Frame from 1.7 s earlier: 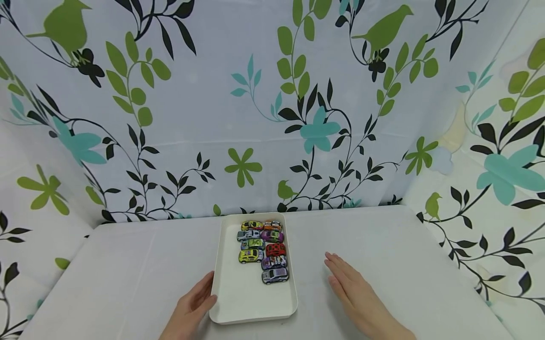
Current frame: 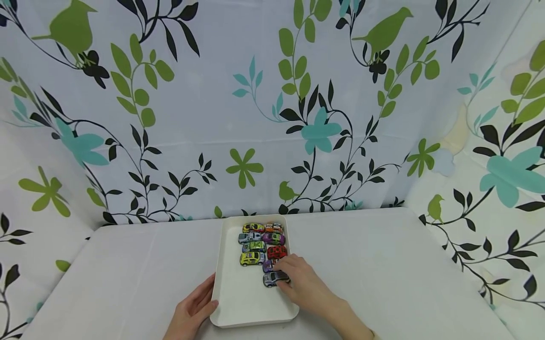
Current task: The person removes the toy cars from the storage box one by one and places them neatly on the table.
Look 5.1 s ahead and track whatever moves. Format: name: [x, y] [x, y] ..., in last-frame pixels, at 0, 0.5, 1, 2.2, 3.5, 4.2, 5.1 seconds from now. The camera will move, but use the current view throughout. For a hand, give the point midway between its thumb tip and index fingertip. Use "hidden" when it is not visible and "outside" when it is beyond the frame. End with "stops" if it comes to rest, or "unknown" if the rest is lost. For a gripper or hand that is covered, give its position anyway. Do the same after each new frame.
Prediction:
silver-gray toy car: [276, 279] [276, 279] [275, 280] [274, 271] [313, 248] [317, 248] [318, 245]
right hand: [271, 276] [270, 277] [271, 279] [272, 270] [310, 248] [313, 248] [317, 243]

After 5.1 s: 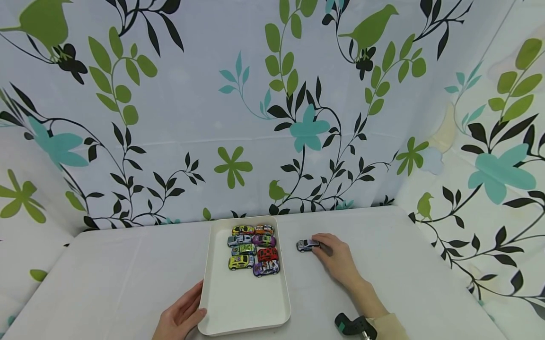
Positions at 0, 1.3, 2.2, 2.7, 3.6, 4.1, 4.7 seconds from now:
right hand: [308, 244] [310, 239] [293, 243] [279, 251] [258, 267] [258, 270] [258, 273]

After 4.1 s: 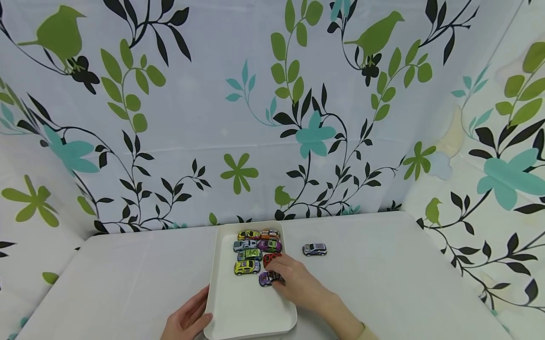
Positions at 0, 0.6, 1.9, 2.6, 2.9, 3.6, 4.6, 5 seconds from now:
purple and white toy car: [271, 278] [270, 280] [273, 267] [285, 263] [292, 260] [303, 258] [313, 261] [315, 260]
right hand: [264, 275] [264, 278] [266, 266] [279, 261] [286, 260] [296, 258] [308, 260] [311, 259]

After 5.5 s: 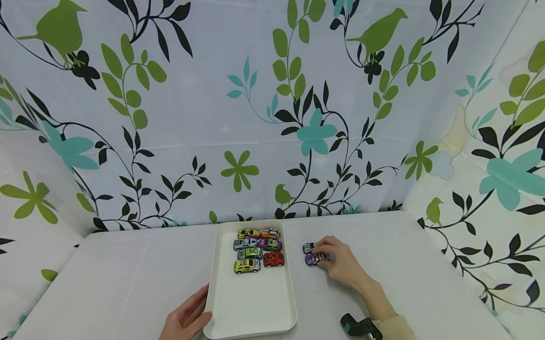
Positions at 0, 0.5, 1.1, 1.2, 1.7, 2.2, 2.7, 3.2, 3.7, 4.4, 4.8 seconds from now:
right hand: [312, 258] [313, 257] [315, 256] [315, 256] [314, 254] [311, 253] [303, 252] [288, 256] [275, 262] [266, 257] [266, 256]

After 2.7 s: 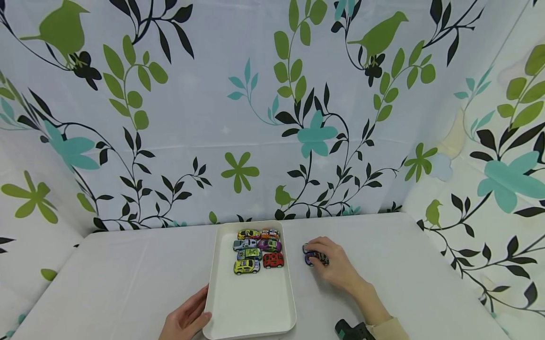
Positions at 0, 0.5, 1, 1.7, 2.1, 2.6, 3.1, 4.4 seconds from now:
right hand: [303, 253] [288, 257] [275, 262] [266, 257] [265, 257] [264, 259] [263, 260] [271, 258]

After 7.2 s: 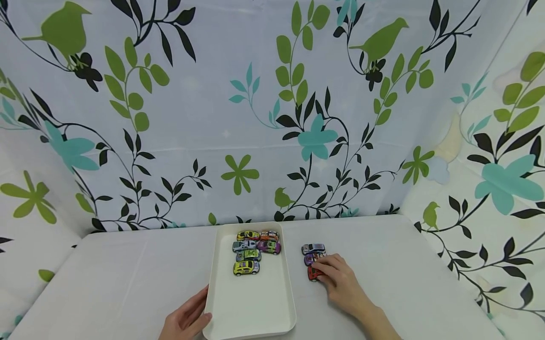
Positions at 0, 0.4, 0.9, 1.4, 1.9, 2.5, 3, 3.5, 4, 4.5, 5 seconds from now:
right hand: [311, 269] [312, 269] [311, 268] [312, 267] [304, 259] [276, 253] [267, 248] stops

